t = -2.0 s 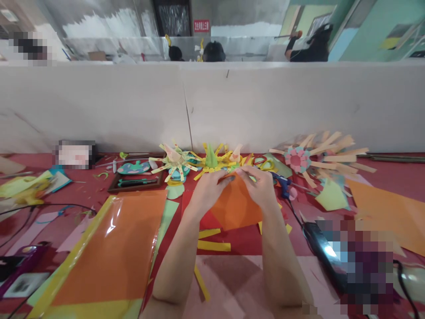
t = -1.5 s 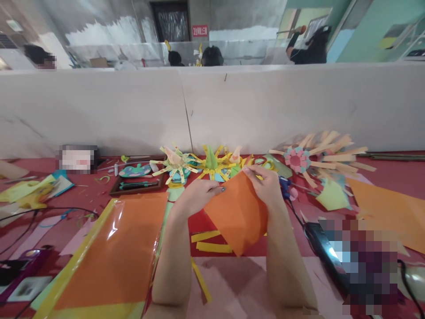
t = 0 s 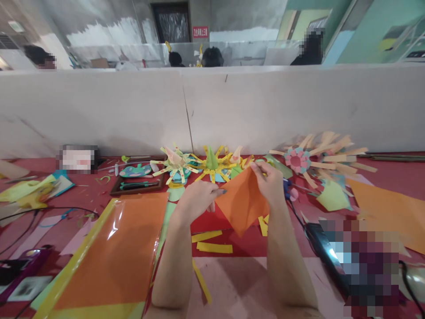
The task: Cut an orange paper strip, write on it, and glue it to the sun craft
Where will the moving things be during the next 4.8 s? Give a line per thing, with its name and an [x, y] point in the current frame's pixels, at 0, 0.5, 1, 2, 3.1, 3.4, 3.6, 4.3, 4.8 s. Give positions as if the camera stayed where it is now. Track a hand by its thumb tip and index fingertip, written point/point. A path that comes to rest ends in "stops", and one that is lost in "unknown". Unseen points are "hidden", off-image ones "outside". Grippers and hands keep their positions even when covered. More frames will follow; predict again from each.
orange paper sheet: [242, 200] [232, 202] [232, 209] [241, 191] [232, 202] [247, 192] [249, 200] [217, 203] [204, 207]
left hand: [223, 190]/[215, 206] [219, 180]/[220, 176] [224, 180]/[218, 190] [209, 185]/[215, 189] [220, 182]/[216, 193] [232, 198]/[220, 211] [230, 193]/[218, 207] [225, 228]/[228, 234] [213, 228]/[223, 222]
right hand: [251, 164]/[248, 169] [238, 169]/[236, 175] [235, 169]/[231, 169] [257, 162]/[255, 164] [242, 166]/[240, 168] [258, 160]/[255, 162] [260, 161]/[257, 163] [249, 208]/[251, 213] [235, 229]/[236, 232]

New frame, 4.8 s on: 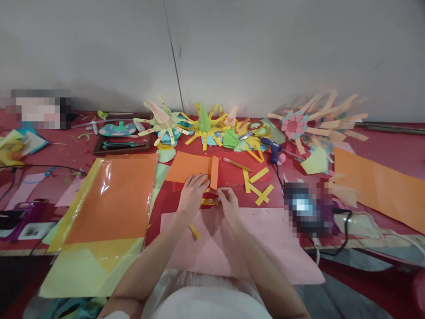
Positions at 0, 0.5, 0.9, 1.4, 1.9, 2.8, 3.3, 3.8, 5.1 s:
orange paper sheet: [191, 169] [189, 174] [190, 175] [190, 175] [190, 176] [189, 177] [190, 174] [195, 170] [169, 144]
yellow-handled scissors: [248, 135] [248, 135] [248, 135] [248, 135] [248, 135] [250, 131] [269, 155] hidden [222, 192]
left hand: [200, 187]/[210, 182] [197, 197]/[207, 191] [198, 197]/[210, 187] [199, 198]/[210, 187] [198, 193]/[206, 185] [197, 195]/[206, 185] [191, 193]/[206, 186] [203, 197]/[217, 190] [202, 157]/[201, 157]
right hand: [220, 188]/[220, 190] [209, 187]/[211, 181] [218, 185]/[218, 175] [214, 186]/[216, 188] [228, 175]/[222, 178] [262, 125]/[256, 122] [247, 153]/[249, 159] unknown

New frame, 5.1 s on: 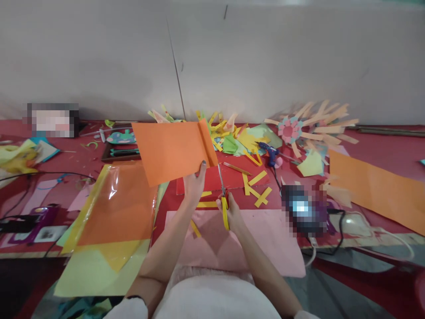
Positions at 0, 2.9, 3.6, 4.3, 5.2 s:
orange paper sheet: [174, 151] [186, 156] [186, 156] [187, 154] [194, 162]
left hand: [204, 162]/[203, 161] [214, 169]/[212, 167] [215, 170]/[215, 171] [213, 171]/[212, 169] [218, 181]/[218, 174]
right hand: [216, 199]/[221, 200] [220, 198]/[217, 210] [220, 200]/[217, 211] [218, 202]/[220, 215] [222, 199]/[220, 208]

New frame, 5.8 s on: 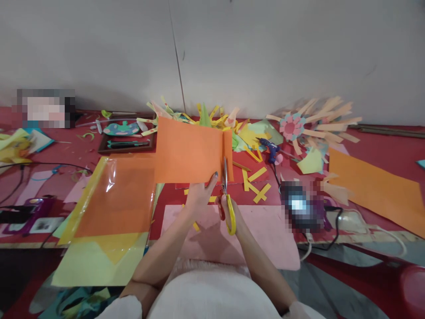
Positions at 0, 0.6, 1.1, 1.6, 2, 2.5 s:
left hand: [217, 173]/[215, 166] [218, 176]/[219, 169] [219, 176]/[219, 170] [217, 176]/[218, 171] [219, 178]/[221, 178] [220, 178]/[222, 180]

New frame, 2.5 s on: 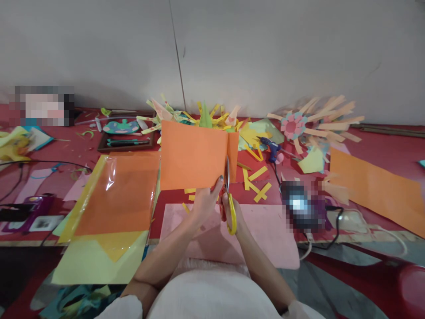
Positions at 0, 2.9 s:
orange paper sheet: [197, 157] [202, 164]
left hand: [221, 177]/[223, 179] [221, 187]/[222, 184]

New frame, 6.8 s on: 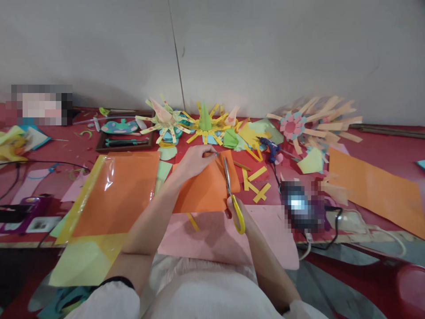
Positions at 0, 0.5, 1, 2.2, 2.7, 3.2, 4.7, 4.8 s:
orange paper sheet: [206, 188] [205, 188] [205, 187] [206, 188] [206, 189] [206, 189] [134, 177] [132, 179]
yellow-handled scissors: [230, 193] [230, 193] [231, 191] [232, 190] [232, 190] [232, 190] [236, 183] [237, 182]
folded orange paper strip: [233, 172] [234, 172] [234, 171] [235, 171] [235, 173] [235, 172] [221, 175] [221, 175]
left hand: [216, 154]/[215, 158] [216, 155]/[214, 160] [215, 154]/[213, 160] [215, 155]/[215, 161] [217, 157]/[218, 162] [217, 157]/[217, 161] [162, 156]/[161, 158] [159, 156]/[158, 159]
right hand: [226, 197]/[225, 205] [226, 194]/[225, 207] [227, 193]/[224, 203] [226, 191]/[226, 204] [223, 192]/[224, 200] [224, 190]/[224, 201] [234, 188]/[240, 194] [236, 187]/[240, 192]

